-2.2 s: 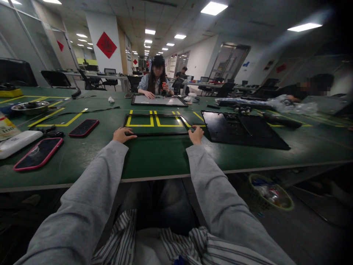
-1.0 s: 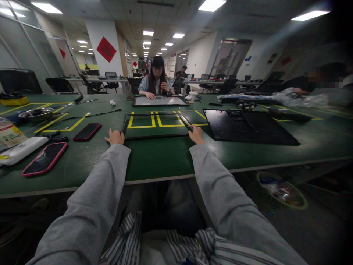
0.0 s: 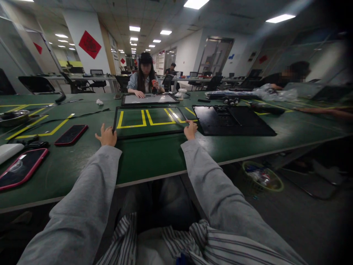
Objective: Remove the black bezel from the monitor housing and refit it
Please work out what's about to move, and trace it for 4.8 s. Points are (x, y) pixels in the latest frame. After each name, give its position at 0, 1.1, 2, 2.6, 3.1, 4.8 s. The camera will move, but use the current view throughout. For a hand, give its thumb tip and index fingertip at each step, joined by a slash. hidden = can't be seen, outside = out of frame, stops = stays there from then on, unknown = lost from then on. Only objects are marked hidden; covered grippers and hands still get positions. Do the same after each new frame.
black monitor bezel frame: (150, 120) (146, 125) (147, 126) (150, 122) (152, 127) (149, 127)
left hand: (115, 132)/(116, 129) (109, 135)/(109, 135) (110, 137)/(110, 137) (114, 133)/(114, 132) (118, 136)/(118, 135) unknown
right hand: (188, 129)/(187, 123) (185, 128)/(182, 127) (185, 129)/(183, 127) (190, 127)/(188, 125) (190, 130)/(188, 127) (174, 120)/(174, 117)

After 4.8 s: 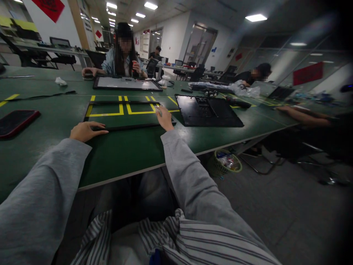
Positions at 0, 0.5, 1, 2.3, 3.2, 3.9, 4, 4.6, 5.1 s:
black monitor bezel frame: (126, 116) (126, 99) (125, 90) (144, 110) (128, 108) stops
black monitor rear housing: (208, 110) (207, 110) (173, 111) (127, 109) stops
right hand: (155, 109)/(156, 105) (182, 118)/(181, 115) (133, 119)/(131, 114) (184, 116)/(185, 113) (169, 114)/(170, 111) (168, 114)/(169, 111) (168, 115)/(169, 111) (167, 113)/(169, 110) (171, 111)/(173, 108)

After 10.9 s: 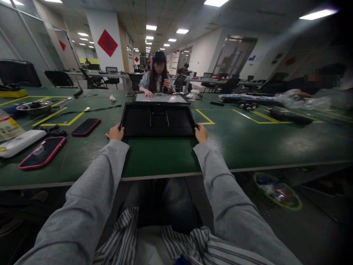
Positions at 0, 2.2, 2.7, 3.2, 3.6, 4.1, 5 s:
black monitor bezel frame: (159, 119) (168, 101) (170, 101) (155, 106) (167, 107) (159, 117) (160, 120)
left hand: (123, 128)/(121, 125) (124, 119)/(122, 111) (124, 119)/(122, 112) (112, 119)/(112, 115) (125, 121)/(124, 116) (122, 126)/(123, 124) (123, 127)/(122, 127)

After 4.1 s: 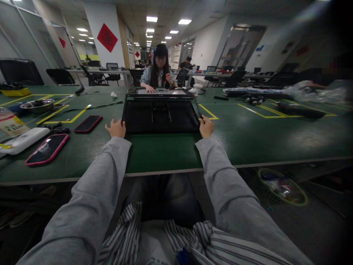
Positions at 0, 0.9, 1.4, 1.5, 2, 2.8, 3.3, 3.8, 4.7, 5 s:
black monitor bezel frame: (161, 113) (161, 115) (164, 116) (168, 116) (195, 118) (206, 115) (217, 115) (217, 113) (217, 113) (218, 105)
black monitor rear housing: (161, 116) (161, 116) (164, 116) (167, 117) (194, 118) (205, 115) (216, 115) stops
right hand: (202, 120)/(202, 116) (199, 124)/(200, 118) (203, 125)/(204, 118) (205, 125)/(207, 119) (168, 121)/(168, 116) (171, 126)/(174, 117) (188, 124)/(190, 122) (190, 120)/(193, 120) (189, 120)/(192, 123) (190, 116)/(193, 119)

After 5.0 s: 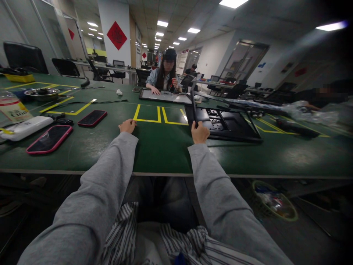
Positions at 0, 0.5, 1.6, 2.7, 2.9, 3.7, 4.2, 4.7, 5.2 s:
black monitor bezel frame: (223, 114) (187, 100) (151, 120) (158, 123) (160, 123) stops
left hand: (134, 122)/(137, 123) (134, 122)/(136, 122) (126, 115)/(129, 115) (131, 120)/(131, 119) (136, 123)/(135, 122) unknown
right hand: (195, 122)/(197, 125) (174, 127)/(177, 130) (157, 142)/(162, 143) (174, 129)/(175, 131) (179, 130)/(182, 128) (183, 133)/(180, 126) stops

